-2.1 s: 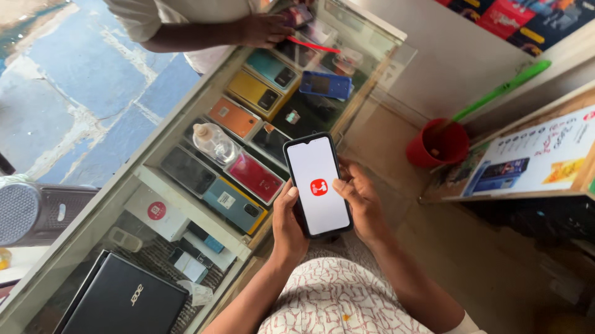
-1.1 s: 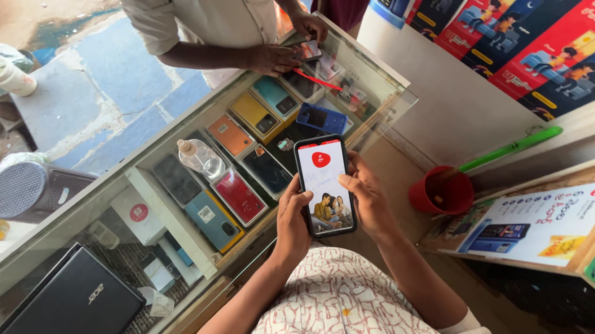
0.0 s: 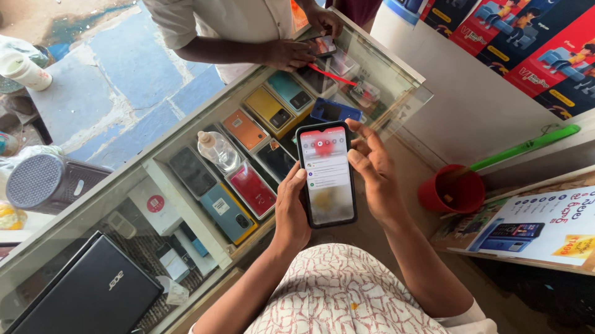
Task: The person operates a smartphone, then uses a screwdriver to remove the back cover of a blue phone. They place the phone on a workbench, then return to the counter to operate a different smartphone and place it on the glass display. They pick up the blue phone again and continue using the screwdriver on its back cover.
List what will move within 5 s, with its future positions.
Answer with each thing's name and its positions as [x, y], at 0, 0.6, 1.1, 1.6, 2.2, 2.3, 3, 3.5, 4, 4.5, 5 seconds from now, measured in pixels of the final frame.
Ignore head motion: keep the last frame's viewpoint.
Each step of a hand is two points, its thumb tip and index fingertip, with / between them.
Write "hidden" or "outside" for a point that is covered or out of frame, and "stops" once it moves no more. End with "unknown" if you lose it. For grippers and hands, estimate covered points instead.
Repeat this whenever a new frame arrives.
smartphone in a dark case: [327, 174] [314, 177] [332, 165] [366, 144] [373, 134] [375, 132] [388, 127] [401, 118] [363, 133] [342, 154] [324, 171]
left hand: [299, 173]/[313, 155] [284, 173]/[303, 155] [301, 160]/[319, 145] [338, 136]/[357, 124] [344, 124]/[362, 115] [347, 125]/[361, 113] [363, 125]/[377, 112] [383, 148]/[390, 94] [351, 164]/[352, 112] [334, 196]/[320, 134] [319, 217]/[299, 157]
right hand: [350, 156]/[348, 124] [337, 157]/[334, 132] [366, 146]/[357, 125] [387, 131]/[389, 103] [400, 127]/[390, 106] [407, 128]/[394, 109] [411, 140]/[403, 115] [424, 148]/[416, 109] [392, 167]/[379, 116] [369, 186]/[354, 134] [346, 174]/[327, 164]

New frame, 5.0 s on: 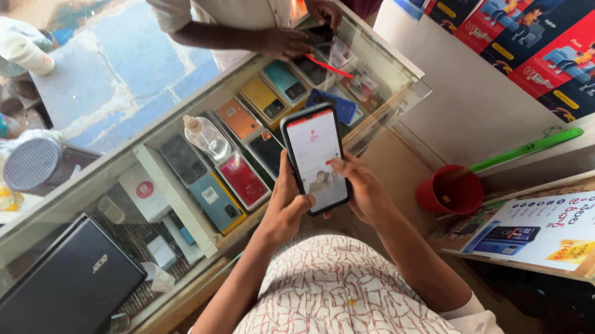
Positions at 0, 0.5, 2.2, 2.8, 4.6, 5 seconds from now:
smartphone in a dark case: [316, 159] [264, 209] [180, 253] [179, 248] hidden [159, 238]
blue phone with exposed black back: hidden hidden hidden hidden outside [588, 266]
left hand: [307, 203]/[292, 143] [242, 254]/[231, 198] [158, 264]/[159, 247] [157, 250]/[155, 240] unknown
right hand: [337, 162]/[320, 152] [268, 215]/[255, 206] unknown

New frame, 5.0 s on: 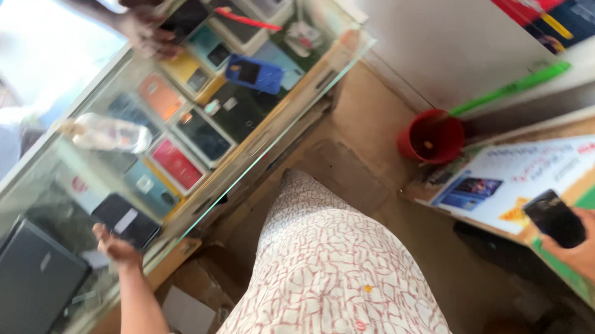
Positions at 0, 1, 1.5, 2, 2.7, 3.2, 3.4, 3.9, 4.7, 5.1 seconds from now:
smartphone in a dark case: [126, 221] [145, 206] [144, 200] [139, 212] stops
blue phone with exposed black back: [556, 219] [258, 136] [240, 128] [240, 123] [244, 123] [259, 133] [270, 150] [265, 171] [236, 151] [233, 151]
left hand: [80, 223]/[91, 209] [117, 203]/[114, 207] [129, 194]/[113, 194] [238, 146]/[211, 118] [242, 143]/[224, 113] [255, 153]/[243, 127] [272, 168]/[256, 141] [264, 183]/[251, 164] [229, 154]/[227, 151] [226, 152]/[224, 150]
right hand: [531, 234]/[557, 211] [270, 148]/[257, 121] [252, 141]/[237, 110] [249, 139]/[242, 103] [249, 137]/[243, 100] [263, 145]/[254, 111] [281, 161]/[262, 128] [280, 184]/[264, 149] [242, 166]/[229, 130] [237, 164]/[227, 125]

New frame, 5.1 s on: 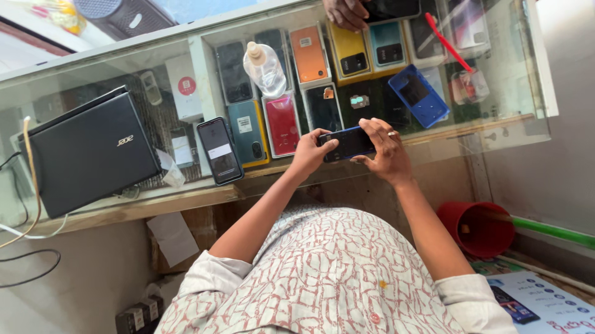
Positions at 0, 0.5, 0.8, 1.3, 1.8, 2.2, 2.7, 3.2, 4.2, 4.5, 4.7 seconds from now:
blue phone with exposed black back: [348, 144] [366, 162] [378, 189] [473, 235] [533, 273] [508, 274] [501, 273] [480, 256] [513, 271] [467, 249] [427, 236]
green and yellow screwdriver: hidden hidden hidden hidden outside outside outside outside outside [561, 246] [498, 220]
small black phone cover piece: hidden hidden hidden hidden hidden outside outside outside outside [495, 216] [447, 200]
left hand: [337, 140]/[334, 136] [343, 126]/[367, 145] [387, 160]/[397, 180] [488, 200]/[510, 209] [549, 227]/[579, 251] [516, 230]/[543, 248] [503, 227]/[534, 243] [478, 213]/[511, 224] [501, 216]/[549, 231] [449, 201]/[492, 219] [411, 191]/[448, 206]
right hand: [350, 159]/[364, 120] [373, 184]/[395, 127] [389, 212]/[409, 156] [561, 269]/[570, 267] outside outside outside outside outside [513, 232]/[529, 217] [455, 212]/[467, 194]

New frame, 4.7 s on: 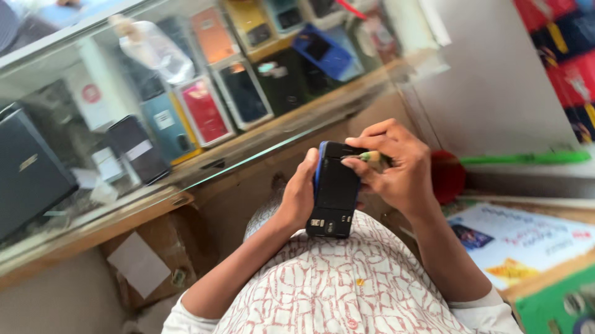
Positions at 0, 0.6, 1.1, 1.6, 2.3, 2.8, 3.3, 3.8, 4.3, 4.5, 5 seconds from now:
blue phone with exposed black back: [335, 190] [290, 163] [328, 140] [342, 130] [298, 123] [289, 125] [238, 144] [252, 140] [261, 129] [262, 128] [270, 119]
green and yellow screwdriver: [372, 157] [315, 114] [348, 88] [386, 75] [334, 66] [316, 66] [332, 66] [358, 48] [346, 61] [339, 68] [313, 52]
small black phone cover piece: [343, 151] [295, 125] [322, 110] [342, 121] [300, 102] [287, 95] [214, 123] [233, 118] [244, 106] [245, 104] [260, 94]
left hand: [310, 149]/[351, 158] [277, 133]/[307, 136] [311, 117]/[336, 112] [331, 122]/[340, 112] [287, 99]/[297, 111] [273, 88]/[284, 80] [199, 122]/[216, 102] [216, 117]/[236, 101] [227, 103]/[251, 86] [229, 99]/[254, 84] [244, 90]/[266, 69]
right hand: [346, 160]/[351, 139] [298, 126]/[299, 113] [327, 108]/[323, 93] [353, 111]/[349, 99] [309, 99]/[308, 92] [296, 85]/[295, 88] [320, 74]/[322, 80] [346, 57]/[350, 54] [340, 72]/[343, 65] [337, 76]/[341, 69] [303, 72]/[305, 79]

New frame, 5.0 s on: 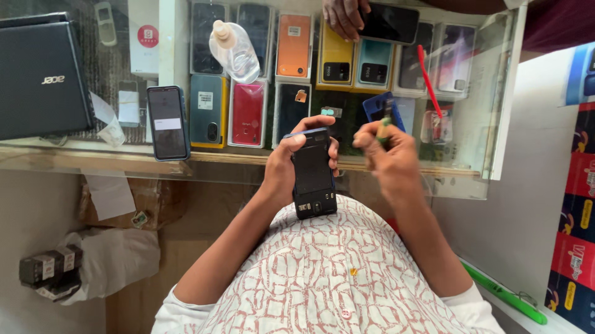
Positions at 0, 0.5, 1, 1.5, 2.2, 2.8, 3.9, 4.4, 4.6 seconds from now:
green and yellow screwdriver: [384, 128] [359, 142] [356, 143] [374, 125] [365, 140] [360, 146] [349, 148] stops
small black phone cover piece: [312, 140] [319, 144] [322, 145] [326, 148] [309, 135] [311, 136] hidden hidden hidden
left hand: [302, 138]/[331, 121] [312, 146]/[335, 125] [316, 147]/[335, 126] [317, 148]/[342, 131] [300, 136]/[328, 128] [304, 139]/[327, 127] [311, 142]/[323, 139] stops
right hand: [364, 136]/[361, 142] [336, 136]/[341, 138] [339, 137]/[342, 135] [344, 139]/[346, 137] [368, 142]/[372, 131] [360, 149]/[366, 142] [342, 144]/[350, 143] stops

